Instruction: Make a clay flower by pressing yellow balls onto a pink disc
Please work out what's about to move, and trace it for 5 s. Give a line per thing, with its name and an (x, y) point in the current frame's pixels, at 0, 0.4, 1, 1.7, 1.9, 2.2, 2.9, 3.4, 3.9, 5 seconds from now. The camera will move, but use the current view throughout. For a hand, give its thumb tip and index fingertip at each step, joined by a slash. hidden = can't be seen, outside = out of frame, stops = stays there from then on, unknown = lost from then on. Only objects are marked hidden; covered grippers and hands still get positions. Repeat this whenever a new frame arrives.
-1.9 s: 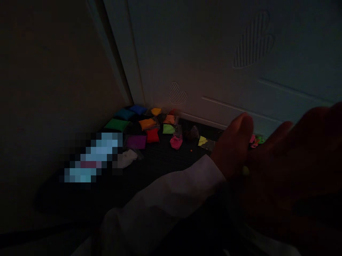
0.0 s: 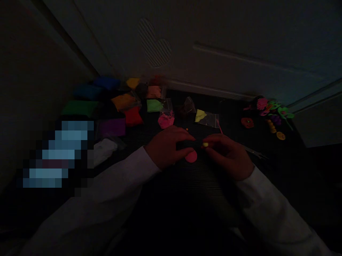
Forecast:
yellow clay ball: (206, 144) (201, 145) (200, 146) (197, 149) stops
left hand: (193, 151)/(196, 142) (194, 153)/(196, 147) (193, 153)/(195, 148) (192, 152)/(194, 149) (192, 152)/(194, 147) (192, 153)/(194, 148) (192, 153)/(193, 149) (192, 152)/(193, 149) (192, 153)/(193, 149) (191, 157)/(194, 146)
right hand: (207, 151)/(203, 142) (203, 151)/(198, 141) (202, 151)/(197, 144) (200, 154)/(197, 146) (200, 155)/(196, 147) (199, 155)/(196, 147) stops

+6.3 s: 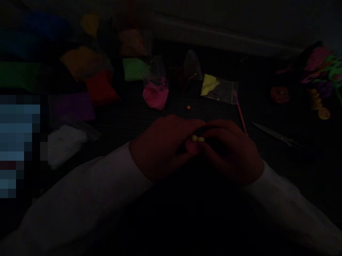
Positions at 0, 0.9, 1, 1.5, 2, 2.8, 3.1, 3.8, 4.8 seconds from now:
stretchy yellow clay scrap: hidden hidden hidden hidden (164, 158) hidden hidden (207, 146) (211, 140)
left hand: (196, 150)/(206, 126) (195, 152)/(204, 126) (195, 153)/(204, 126) (195, 145)/(197, 135) (157, 160)/(163, 142) (203, 149)/(205, 143) (204, 158)/(201, 150) (212, 152)/(200, 136) (210, 145)/(202, 129)
right hand: (204, 146)/(203, 137) (204, 147)/(202, 138) (204, 148)/(202, 136) (208, 146)/(203, 138) (215, 140)/(212, 130) (208, 161)/(200, 146) (207, 166)/(200, 158) (216, 171)/(216, 165) (212, 159)/(212, 139)

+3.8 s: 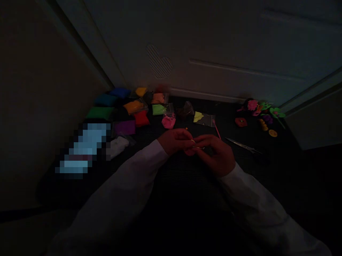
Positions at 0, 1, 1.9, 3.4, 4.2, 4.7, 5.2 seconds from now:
stretchy yellow clay scrap: (193, 142) (195, 140) (184, 130) (187, 133) (198, 141) (197, 145) (188, 134)
left hand: (195, 144)/(191, 140) (194, 142)/(192, 137) (187, 133)/(184, 127) (187, 131)/(187, 128) (197, 141)/(197, 137) (197, 146)/(197, 137) (189, 132)/(190, 129)
right hand: (197, 152)/(196, 149) (196, 148)/(196, 139) (217, 135)/(216, 133) (209, 134)/(207, 127) (199, 147)/(200, 143) (196, 150)/(194, 145) (197, 172)/(193, 171)

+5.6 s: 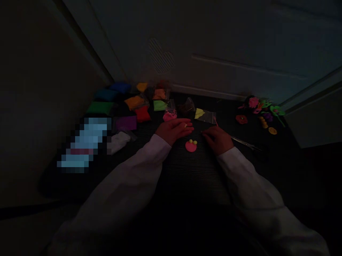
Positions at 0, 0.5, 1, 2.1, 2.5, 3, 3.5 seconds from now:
pink clay disc: (191, 146) (191, 146) (190, 147) (196, 134) (196, 134) (199, 138) (198, 137)
yellow clay ball: (195, 142) (195, 142) (195, 142) (201, 136) (201, 136) (201, 132) (201, 130)
yellow clay ball: (191, 141) (191, 141) (191, 141) (196, 138) (195, 138) (195, 134) (196, 132)
stretchy yellow clay scrap: (185, 126) (179, 127) hidden hidden hidden (181, 136) hidden
left hand: (189, 125)/(190, 122) (184, 117)/(180, 121) (183, 133)/(189, 133) (195, 141)/(195, 137) (197, 141)/(195, 138) (197, 138)/(195, 139) (192, 134)/(192, 134)
right hand: (203, 135)/(201, 134) (200, 140)/(198, 135) (194, 146)/(195, 142) (205, 144)/(202, 134) (202, 143)/(202, 129) (201, 139)/(198, 136) (202, 136)/(200, 138)

